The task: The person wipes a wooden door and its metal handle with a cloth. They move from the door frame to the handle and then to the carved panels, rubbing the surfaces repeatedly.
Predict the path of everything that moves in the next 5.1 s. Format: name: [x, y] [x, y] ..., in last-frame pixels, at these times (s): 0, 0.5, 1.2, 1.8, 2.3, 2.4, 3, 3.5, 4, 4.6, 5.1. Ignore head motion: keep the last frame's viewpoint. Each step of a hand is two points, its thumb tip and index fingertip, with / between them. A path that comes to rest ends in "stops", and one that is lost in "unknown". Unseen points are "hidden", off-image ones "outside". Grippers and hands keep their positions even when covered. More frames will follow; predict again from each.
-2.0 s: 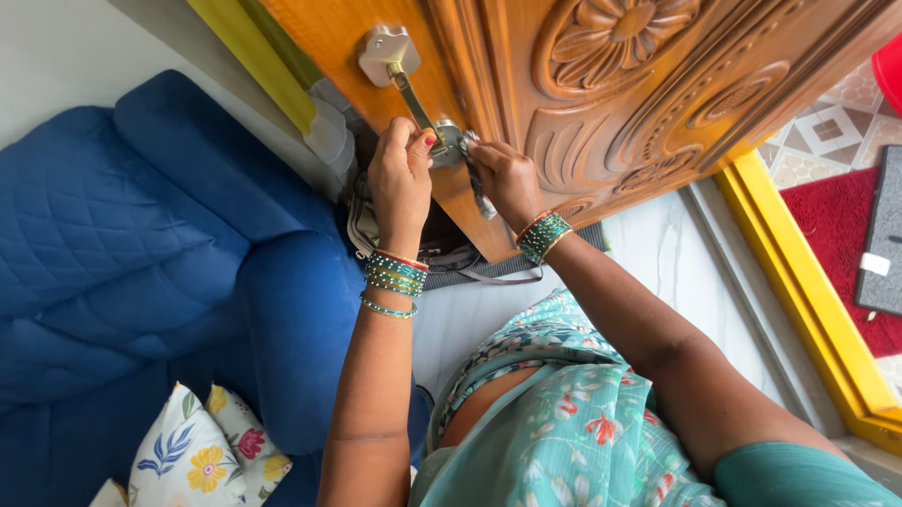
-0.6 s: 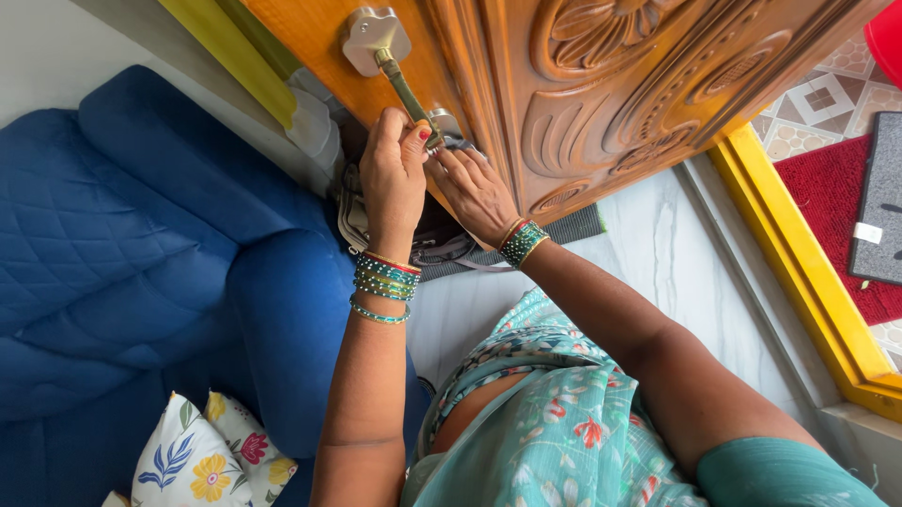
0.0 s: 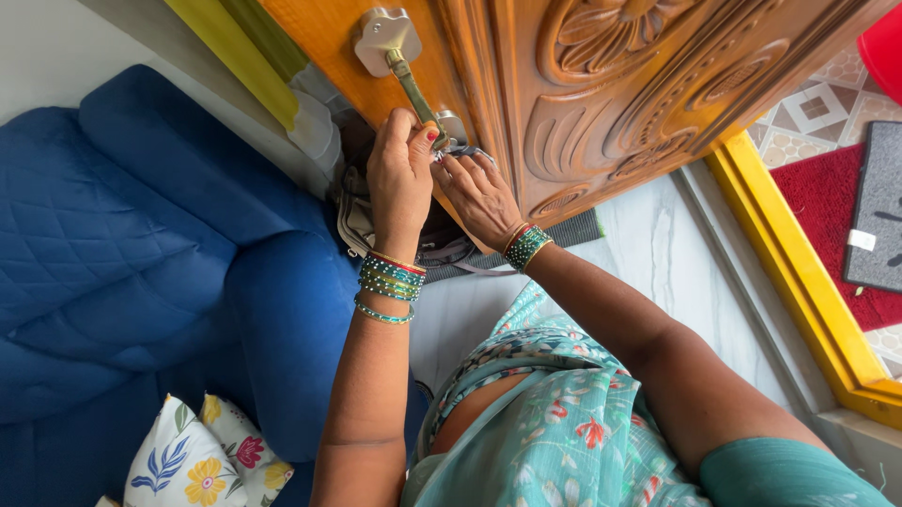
grey patterned cleaning cloth: [462, 152] [465, 157] [466, 147] [458, 158] [445, 201] [442, 199] [467, 162] [449, 127] [442, 119] [465, 134] [387, 21]
right hand: [455, 190]/[434, 160] [455, 196]/[438, 167] [444, 192]/[426, 164] [468, 183]/[464, 149] [457, 170]/[446, 162] [461, 169]/[447, 160] [478, 149]/[471, 131] [450, 138]/[442, 111] [453, 134]/[438, 106] [483, 123]/[470, 95] [420, 71]/[400, 3]

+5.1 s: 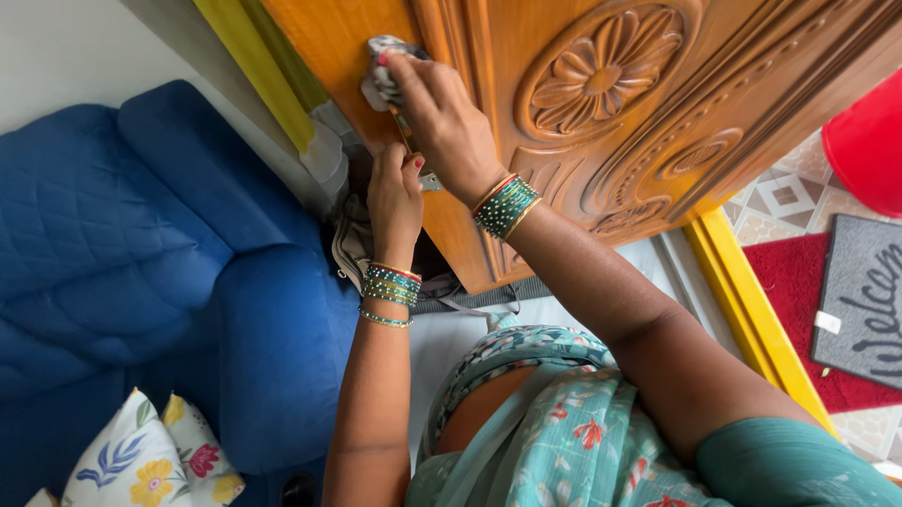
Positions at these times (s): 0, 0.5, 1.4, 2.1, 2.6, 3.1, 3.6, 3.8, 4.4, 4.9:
grey patterned cleaning cloth: [386, 68] [355, 64] [420, 61] [377, 80] [357, 82] [402, 57] [365, 101] [386, 97] [421, 129] [405, 101]
left hand: [417, 155]/[409, 155] [415, 153]/[408, 149] [415, 155]/[408, 146] [348, 79]/[339, 54] [346, 102]/[335, 84] [369, 122]/[359, 108] [356, 111]/[345, 88] [353, 101]/[348, 62] [402, 91]/[401, 54] [383, 83]/[386, 50]
right hand: [409, 108]/[396, 55] [388, 109]/[349, 67] [381, 121]/[343, 96] [414, 91]/[382, 51] [384, 94]/[352, 67] [372, 127]/[350, 107] [381, 99]/[356, 75] [408, 90]/[375, 55] [431, 117]/[420, 77] [431, 117]/[416, 64]

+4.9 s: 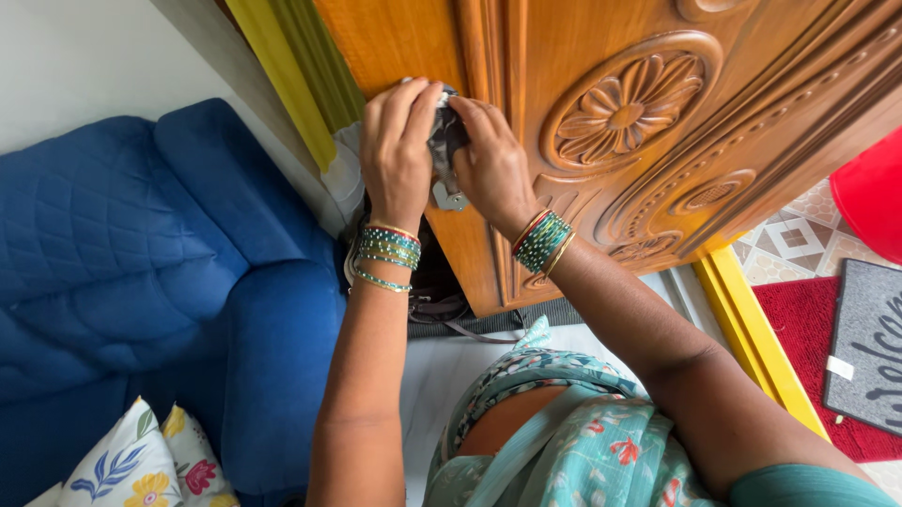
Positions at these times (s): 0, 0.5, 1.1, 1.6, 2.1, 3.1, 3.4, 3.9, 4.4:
grey patterned cleaning cloth: [445, 130] [429, 96] [444, 132] [459, 182] [454, 164] [453, 194] [464, 241] [503, 260] [491, 228]
left hand: [428, 112]/[434, 82] [412, 135]/[403, 121] [426, 172]/[427, 166] [442, 219]/[442, 213] [424, 166]/[415, 158] [436, 208]/[437, 184] [451, 246]/[450, 243] [489, 294]/[487, 290] [431, 250]/[430, 249]
right hand: [467, 145]/[458, 97] [429, 156]/[408, 112] [436, 194]/[421, 159] [464, 239]/[444, 209] [499, 162]/[472, 140] [474, 204]/[466, 193] [493, 251]/[478, 234] [520, 221]/[509, 236] [550, 198]/[542, 195]

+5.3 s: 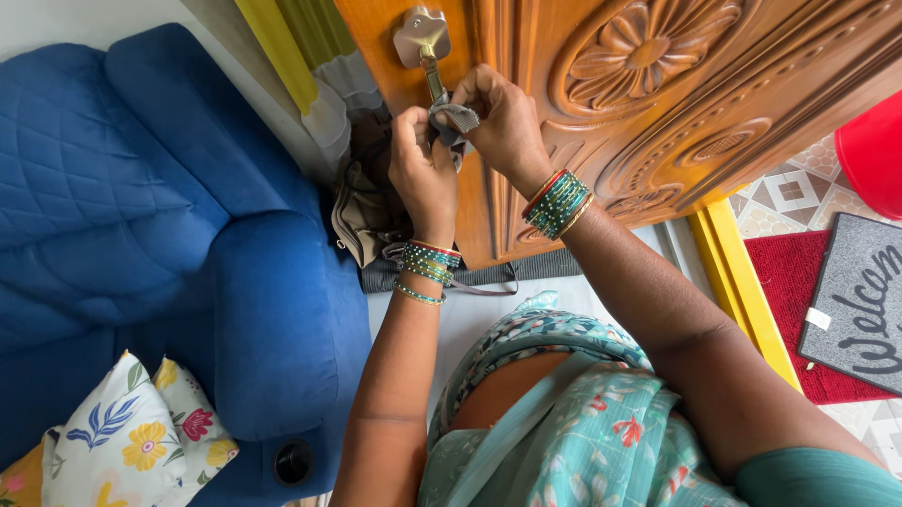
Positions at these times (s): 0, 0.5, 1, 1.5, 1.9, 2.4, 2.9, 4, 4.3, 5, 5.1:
grey patterned cleaning cloth: [452, 124] [450, 131] [446, 104] [451, 131] [455, 139] [460, 148] [455, 143] [445, 105] [446, 119] [459, 146] [459, 147]
left hand: [439, 135]/[425, 113] [432, 136]/[422, 115] [425, 108]/[412, 87] [431, 131]/[421, 112] [435, 143]/[427, 122] [433, 151]/[430, 131] [430, 151]/[429, 130] [423, 95]/[409, 81] [426, 106]/[414, 92] [433, 146]/[429, 129] [433, 148]/[429, 131]
right hand: [438, 115]/[461, 106] [437, 117]/[457, 107] [436, 92]/[453, 81] [441, 121]/[462, 114] [444, 135]/[462, 126] [451, 147]/[467, 119] [463, 157]/[461, 129] [439, 83]/[461, 75] [438, 97]/[461, 82] [452, 138]/[469, 130] [453, 142]/[469, 134]

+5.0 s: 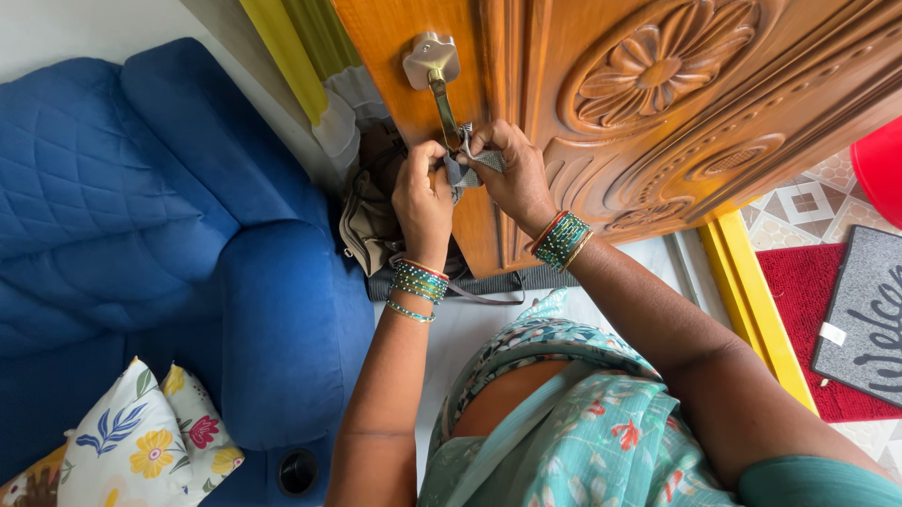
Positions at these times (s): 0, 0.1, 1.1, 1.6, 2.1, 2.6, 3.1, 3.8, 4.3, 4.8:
grey patterned cleaning cloth: [468, 166] [468, 167] [463, 171] [461, 134] [467, 164] [467, 174] [468, 172] [467, 157] [453, 92] [462, 142]
left hand: [442, 166]/[437, 149] [441, 167]/[438, 151] [440, 160]/[437, 145] [440, 133]/[433, 120] [444, 159]/[437, 145] [437, 168]/[441, 155] [440, 163]/[441, 150] [443, 167]/[438, 150] [433, 114]/[423, 102] [437, 151]/[433, 139]
right hand: [461, 158]/[478, 151] [462, 162]/[477, 154] [456, 160]/[481, 138] [446, 111]/[474, 113] [461, 149]/[472, 139] [461, 167]/[473, 160] [472, 170]/[480, 161] [449, 148]/[481, 141] [430, 92]/[460, 81] [441, 131]/[469, 125]

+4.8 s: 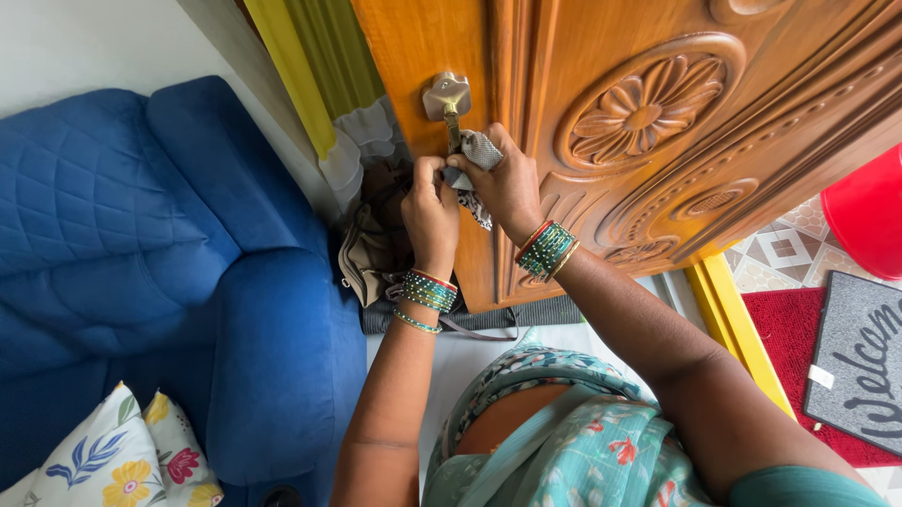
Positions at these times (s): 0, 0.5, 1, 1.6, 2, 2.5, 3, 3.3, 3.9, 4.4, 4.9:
grey patterned cleaning cloth: [469, 169] [475, 188] [469, 191] [474, 184] [478, 242] [457, 170] [441, 166] [474, 173] [473, 203] stops
left hand: [446, 176]/[443, 165] [451, 193]/[449, 185] [444, 190]/[449, 179] [453, 197]/[453, 180] [452, 245]/[446, 238] [433, 189]/[423, 174] [452, 187]/[457, 170] [445, 193]/[443, 183] [450, 207]/[443, 204] [459, 209]/[456, 205] [449, 209]/[444, 204]
right hand: [451, 158]/[476, 154] [458, 183]/[482, 175] [476, 195]/[484, 191] [489, 199]/[490, 188] [496, 242]/[507, 228] [483, 194]/[482, 168] [490, 194]/[473, 165] [481, 193]/[484, 175] [485, 205]/[493, 201] [476, 222]/[478, 223] [484, 207]/[487, 209]

